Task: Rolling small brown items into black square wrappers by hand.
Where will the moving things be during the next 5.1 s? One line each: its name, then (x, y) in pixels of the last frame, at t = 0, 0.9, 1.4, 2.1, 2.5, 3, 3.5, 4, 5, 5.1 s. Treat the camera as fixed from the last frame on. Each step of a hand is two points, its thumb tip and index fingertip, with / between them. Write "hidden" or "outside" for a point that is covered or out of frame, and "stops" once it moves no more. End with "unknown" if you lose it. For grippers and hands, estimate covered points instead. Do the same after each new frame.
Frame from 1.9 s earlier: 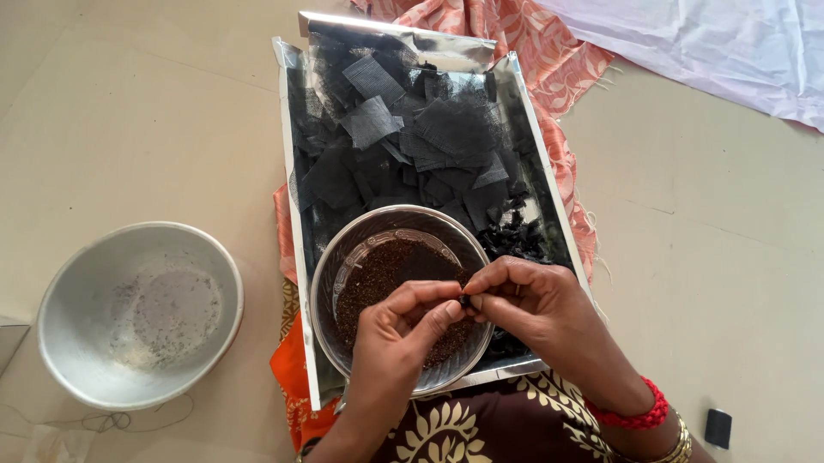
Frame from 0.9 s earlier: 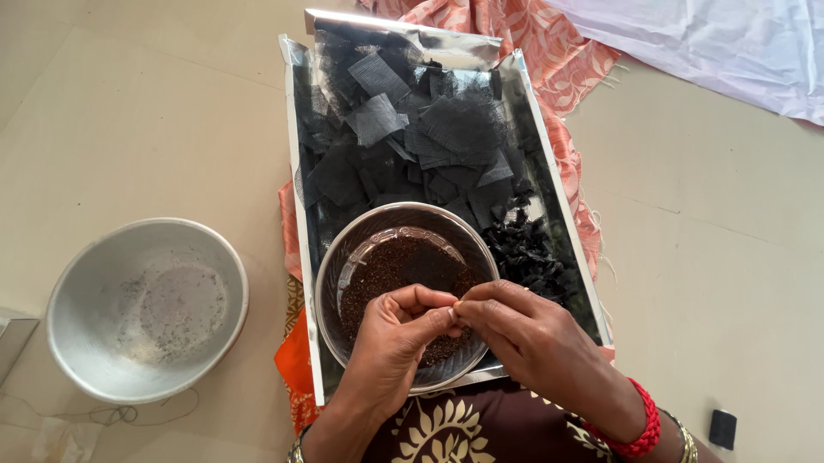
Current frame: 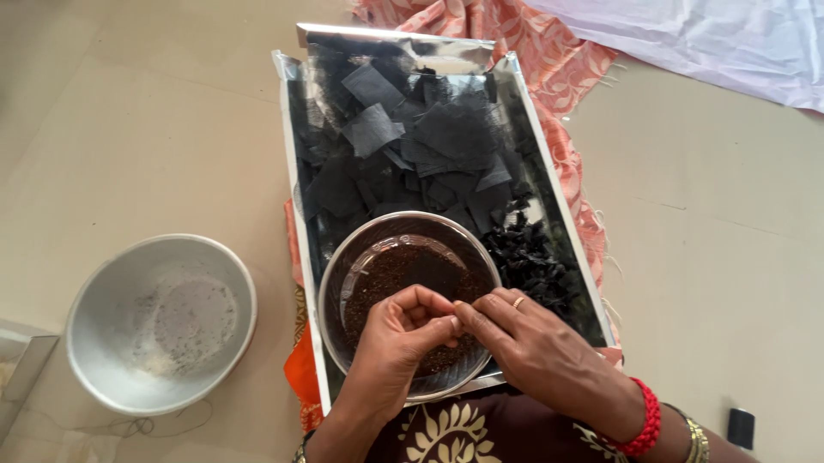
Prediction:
black square wrapper: (457, 313) (452, 312) (483, 329) (549, 266) hidden hidden hidden hidden hidden hidden
black square wrapper: (435, 271) (435, 271) (435, 271) (435, 271) (435, 271) (444, 276) (431, 289) (423, 287) (453, 315) (452, 316)
left hand: (456, 318)/(453, 313) (458, 316)/(446, 309) (478, 342)/(472, 334) (423, 288)/(432, 271) (411, 282)/(421, 275) (406, 286)/(406, 268) (426, 287)/(435, 280) (409, 285)/(418, 272) (447, 304)/(462, 295) (446, 305)/(461, 295)
right hand: (491, 343)/(459, 302) (483, 339)/(454, 297) (491, 328)/(503, 357) (546, 275)/(550, 254) (524, 331)/(520, 319) (453, 315)/(447, 280) (452, 302)/(445, 279) (475, 349)/(454, 330) (478, 310)/(461, 297) (477, 311)/(460, 297)

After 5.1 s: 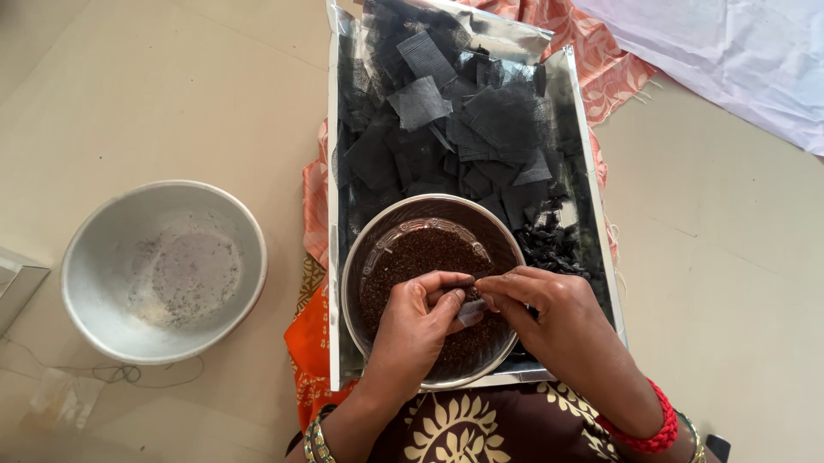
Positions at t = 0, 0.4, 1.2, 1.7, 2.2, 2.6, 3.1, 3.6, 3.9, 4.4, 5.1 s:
black square wrapper: (469, 301) (470, 302) (473, 300) (470, 292) (460, 282) (462, 289) (464, 291) (482, 286) (486, 288) (479, 292) (497, 293)
left hand: (462, 290)/(477, 283) (461, 289)/(476, 281) (463, 289)/(475, 277) (456, 280)/(467, 270) (446, 275)/(454, 267) (446, 276)/(458, 270) (445, 284)/(457, 278) (471, 300)/(471, 273) (467, 290)/(476, 279) (473, 295)/(473, 285) (480, 296)/(485, 287)
right hand: (496, 299)/(481, 283) (494, 302)/(483, 287) (483, 289)/(485, 277) (486, 293)/(488, 271) (474, 298)/(470, 282) (480, 302)/(476, 296) (487, 297)/(488, 295) (500, 292)/(481, 282) (503, 292)/(483, 281) (486, 298)/(480, 278) (498, 296)/(483, 286)

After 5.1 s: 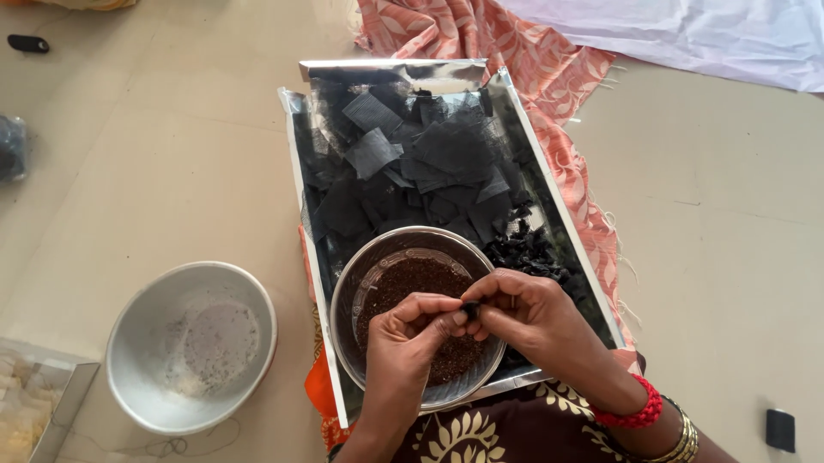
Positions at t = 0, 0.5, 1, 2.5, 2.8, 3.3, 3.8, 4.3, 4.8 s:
left hand: (460, 316)/(464, 305) (459, 317)/(460, 302) (468, 320)/(467, 311) (466, 324)/(462, 316) (474, 330)/(466, 318) (460, 319)/(454, 316) (460, 322)/(449, 316) (460, 323)/(448, 318) (456, 323)/(441, 314)
right hand: (480, 311)/(465, 305) (479, 317)/(466, 306) (474, 319)/(477, 314) (480, 323)/(484, 322) (482, 319)/(489, 327) (485, 340)/(466, 316) (476, 315)/(478, 317) (483, 338)/(471, 316) (463, 341)/(466, 310)

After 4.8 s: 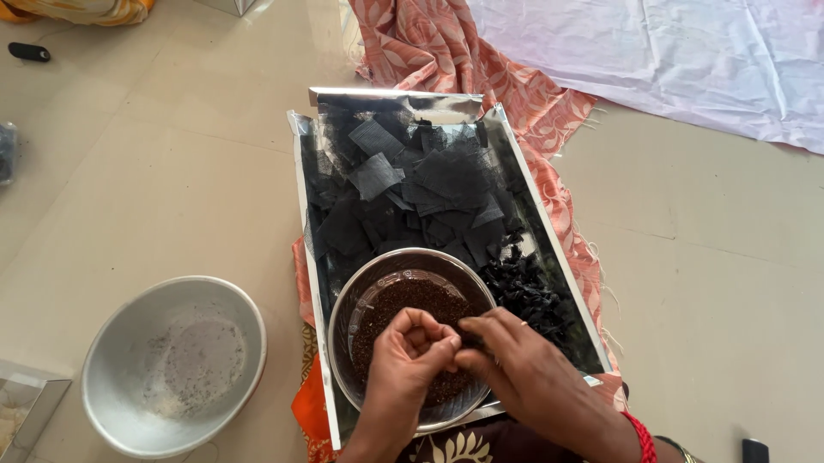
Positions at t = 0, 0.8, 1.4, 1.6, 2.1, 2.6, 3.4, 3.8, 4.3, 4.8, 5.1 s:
black square wrapper: (466, 338) (501, 329) hidden hidden hidden hidden hidden hidden hidden hidden hidden
black square wrapper: hidden hidden (452, 236) (454, 240) (447, 258) (426, 307) (447, 308) (443, 301) (446, 303) (450, 310) (448, 302)
left hand: (455, 340)/(439, 331) (472, 343)/(468, 329) (438, 321)/(446, 315) (435, 318)/(443, 312) (425, 295)/(419, 275) (404, 282)/(426, 272) (429, 300)/(437, 272) (444, 313)/(436, 293) (446, 312)/(437, 294) (432, 309)/(433, 293) (443, 303)/(448, 294)
right hand: (462, 357)/(465, 327) (502, 336)/(508, 336) (457, 257)/(449, 234) (459, 251)/(463, 245) (478, 242)/(473, 241) (459, 335)/(442, 308) (461, 318)/(456, 290) (464, 316)/(456, 298) (470, 313)/(455, 304) (469, 311)/(455, 301) (469, 310)/(454, 287)

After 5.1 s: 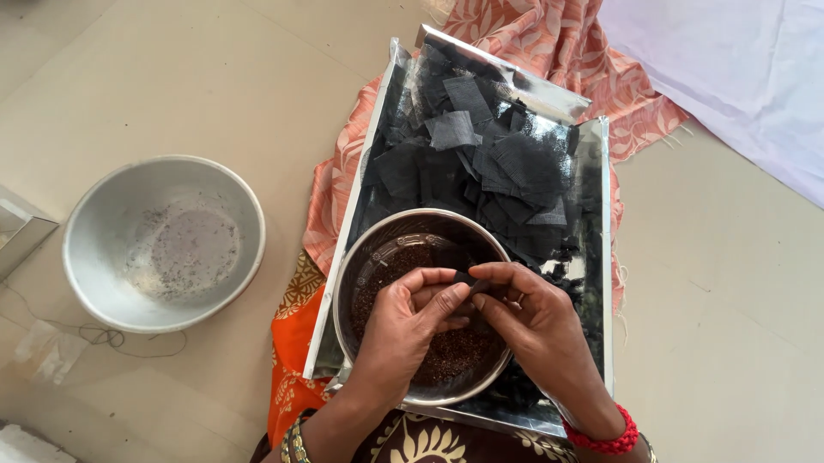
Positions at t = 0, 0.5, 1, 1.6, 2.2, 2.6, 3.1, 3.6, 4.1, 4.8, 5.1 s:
black square wrapper: (465, 287) (427, 278) (447, 294) (460, 306) (458, 308) (451, 296) (452, 302) (461, 311) (465, 319) stops
left hand: (461, 288)/(466, 279) (416, 267)/(415, 267) (436, 285)/(450, 278) (454, 300)/(471, 298) (452, 294)/(468, 295) (438, 290)/(454, 283) (440, 299)/(456, 294) (447, 306)/(463, 303) (456, 311)/(470, 312) (457, 317)/(469, 308) (461, 317)/(465, 303)
right hand: (483, 303)/(474, 274) (441, 357)/(431, 333) (463, 347)/(455, 331) (483, 310)/(472, 292) (487, 317)/(478, 301) (534, 277)/(529, 260) (585, 282)/(607, 239) (531, 305)/(522, 274) (487, 330)/(477, 313) (487, 331)/(485, 312) (486, 332)/(477, 319)

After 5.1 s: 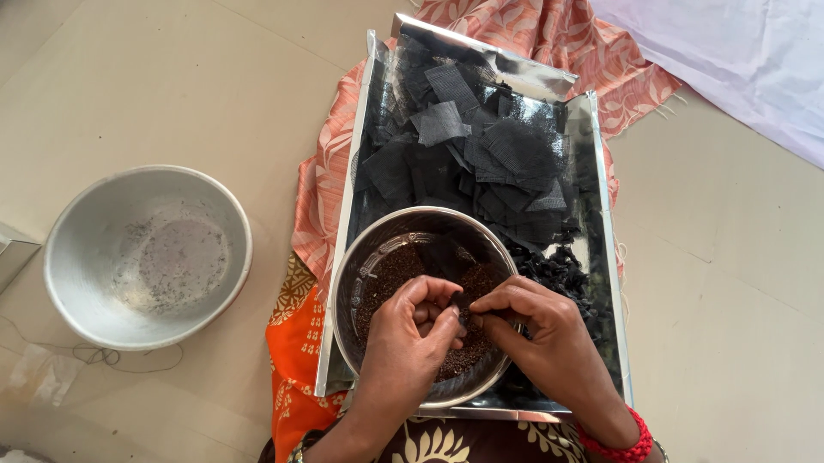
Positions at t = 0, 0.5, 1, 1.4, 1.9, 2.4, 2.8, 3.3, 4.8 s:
black square wrapper: (466, 313) (467, 315) (467, 317) (478, 301) (486, 306) (480, 312) (478, 316) (481, 316) (492, 316)
left hand: (459, 310)/(462, 295) (455, 309)/(455, 296) (458, 322)/(455, 299) (462, 313)/(468, 291) (474, 318)/(479, 293) (467, 311)/(473, 304) (467, 313)/(474, 308) (470, 317)/(475, 312) (485, 321)/(493, 314)
right hand: (486, 322)/(475, 310) (490, 322)/(482, 308) (493, 327)/(482, 313) (505, 314)/(496, 304) (499, 314)/(490, 304) (491, 313)/(484, 295) (490, 318)/(477, 306) (481, 331)/(478, 306) (504, 319)/(500, 315)

